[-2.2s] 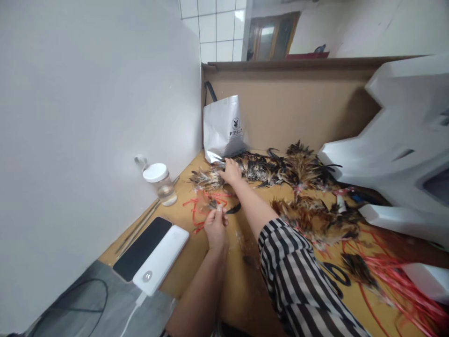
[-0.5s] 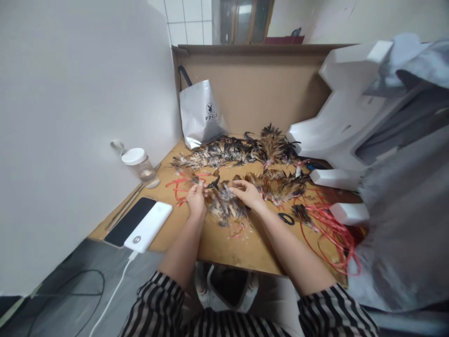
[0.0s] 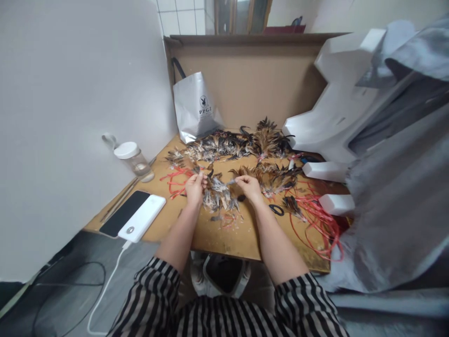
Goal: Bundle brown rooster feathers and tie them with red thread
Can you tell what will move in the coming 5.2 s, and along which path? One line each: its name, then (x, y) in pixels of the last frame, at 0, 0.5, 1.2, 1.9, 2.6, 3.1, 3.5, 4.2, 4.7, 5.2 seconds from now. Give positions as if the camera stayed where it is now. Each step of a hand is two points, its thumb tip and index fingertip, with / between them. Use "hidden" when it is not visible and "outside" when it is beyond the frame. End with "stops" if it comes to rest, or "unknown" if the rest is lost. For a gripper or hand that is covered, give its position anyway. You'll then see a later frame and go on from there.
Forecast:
small bundle of brown and black rooster feathers: (201, 171) (207, 172) (213, 175) (217, 180) stops
left hand: (203, 174)/(205, 176) (208, 177)/(209, 176) (216, 181)/(218, 182) (224, 187)/(225, 191) (224, 190)/(224, 194) (226, 187)/(227, 192) (225, 187)/(224, 192) (225, 188)/(226, 190) (226, 189)/(227, 193) (227, 189)/(228, 193)
right hand: (236, 181)/(235, 182) (237, 204)/(239, 205) (236, 194)/(236, 195) (228, 183)/(228, 185) (226, 186)/(229, 188) (227, 182)/(229, 185) (225, 183)/(227, 185) (228, 182)/(232, 185) (225, 184)/(227, 187) (225, 184)/(229, 188)

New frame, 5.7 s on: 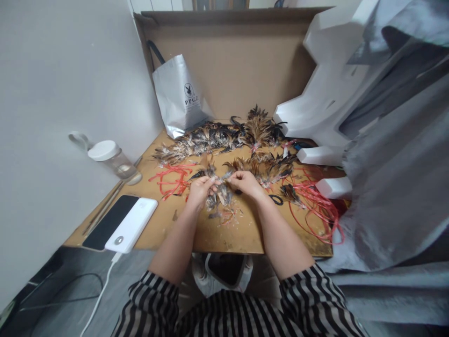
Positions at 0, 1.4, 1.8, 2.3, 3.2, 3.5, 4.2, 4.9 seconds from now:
small bundle of brown and black rooster feathers: (209, 171) (215, 176) stops
left hand: (216, 179)/(218, 180) (223, 184)/(223, 188) (226, 185)/(226, 189) stops

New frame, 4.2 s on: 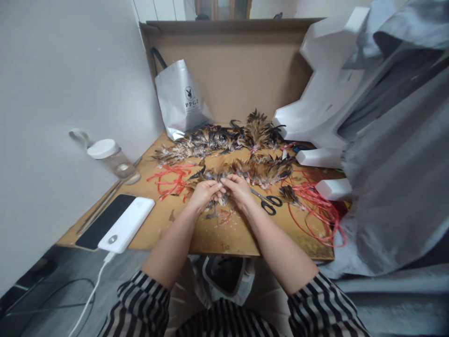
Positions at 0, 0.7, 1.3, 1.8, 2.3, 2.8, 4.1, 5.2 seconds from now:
left hand: (223, 184)/(224, 190) (223, 184)/(225, 188) (217, 179)/(218, 180) (218, 180)/(220, 181) (221, 183)/(223, 184) (222, 185)/(224, 187) (219, 181)/(221, 182) (221, 183)/(222, 187)
right hand: (222, 179)/(225, 182) (221, 180)/(224, 184) (226, 195)/(230, 198) (226, 195)/(231, 199) (232, 180)/(234, 184) (227, 176)/(228, 183) (228, 180)/(228, 179) (225, 181)/(226, 177)

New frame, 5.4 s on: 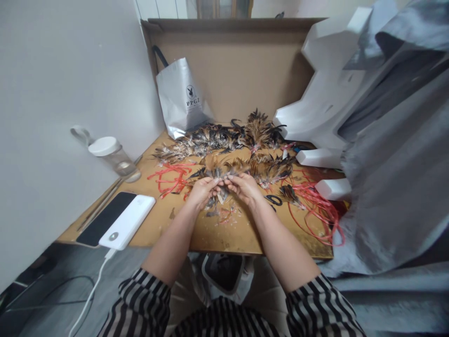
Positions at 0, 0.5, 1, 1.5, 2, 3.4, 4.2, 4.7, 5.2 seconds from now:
left hand: (220, 180)/(221, 183) (222, 181)/(224, 185) (225, 184)/(224, 188) (221, 180)/(221, 184) (224, 183)/(225, 188) (222, 181)/(224, 186) (224, 183)/(224, 188) (226, 186)/(225, 191) (228, 189)/(228, 193)
right hand: (228, 177)/(230, 176) (225, 178)/(231, 183) (225, 182)/(226, 183) (227, 179)/(229, 179) (226, 180)/(229, 181) (225, 179)/(229, 183) (226, 179)/(230, 184) (225, 180)/(228, 184) (224, 183)/(227, 187)

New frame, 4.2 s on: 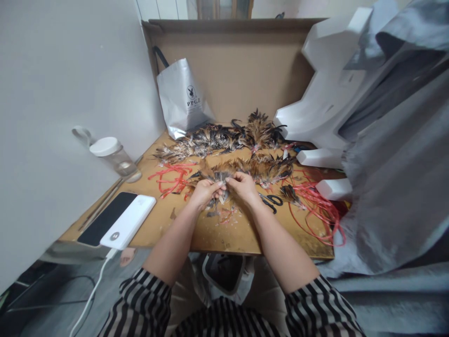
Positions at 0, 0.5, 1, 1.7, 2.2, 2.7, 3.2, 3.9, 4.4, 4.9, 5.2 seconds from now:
left hand: (224, 183)/(225, 188) (226, 186)/(226, 191) (229, 189)/(228, 194) (229, 192)/(229, 197) (228, 188)/(228, 191) (220, 180)/(222, 181) (216, 177)/(217, 176) (219, 180)/(221, 179) (221, 181)/(221, 184) (227, 185)/(228, 189) (224, 182)/(224, 187)
right hand: (226, 179)/(231, 184) (226, 180)/(229, 184) (224, 183)/(227, 187) (221, 185)/(224, 188) (224, 182)/(228, 185) (226, 177)/(227, 178) (222, 185)/(222, 187) (221, 184)/(226, 186) (223, 184)/(227, 186) (224, 179)/(231, 186) (227, 175)/(228, 181)

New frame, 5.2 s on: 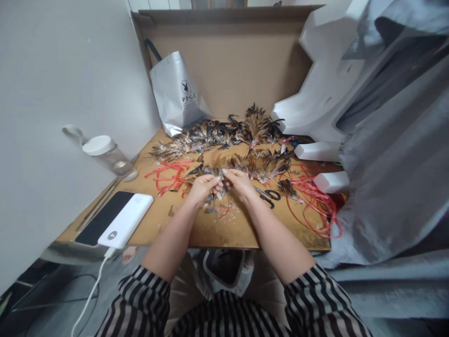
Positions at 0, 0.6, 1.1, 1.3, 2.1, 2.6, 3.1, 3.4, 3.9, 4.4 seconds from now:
left hand: (220, 178)/(221, 183) (215, 175)/(215, 176) (220, 181)/(221, 181) (220, 182)/(222, 183) (218, 178)/(219, 180) (221, 180)/(222, 184) (215, 174)/(213, 178) (212, 173)/(211, 176) (212, 173)/(212, 176) (217, 176)/(216, 179)
right hand: (224, 171)/(225, 177) (227, 188)/(228, 191) (229, 177)/(228, 180) (227, 177)/(227, 179) (224, 172)/(228, 177) (221, 174)/(225, 177) (229, 184)/(231, 187) (221, 194)/(223, 196) (223, 187)/(224, 188) (222, 174)/(226, 178)

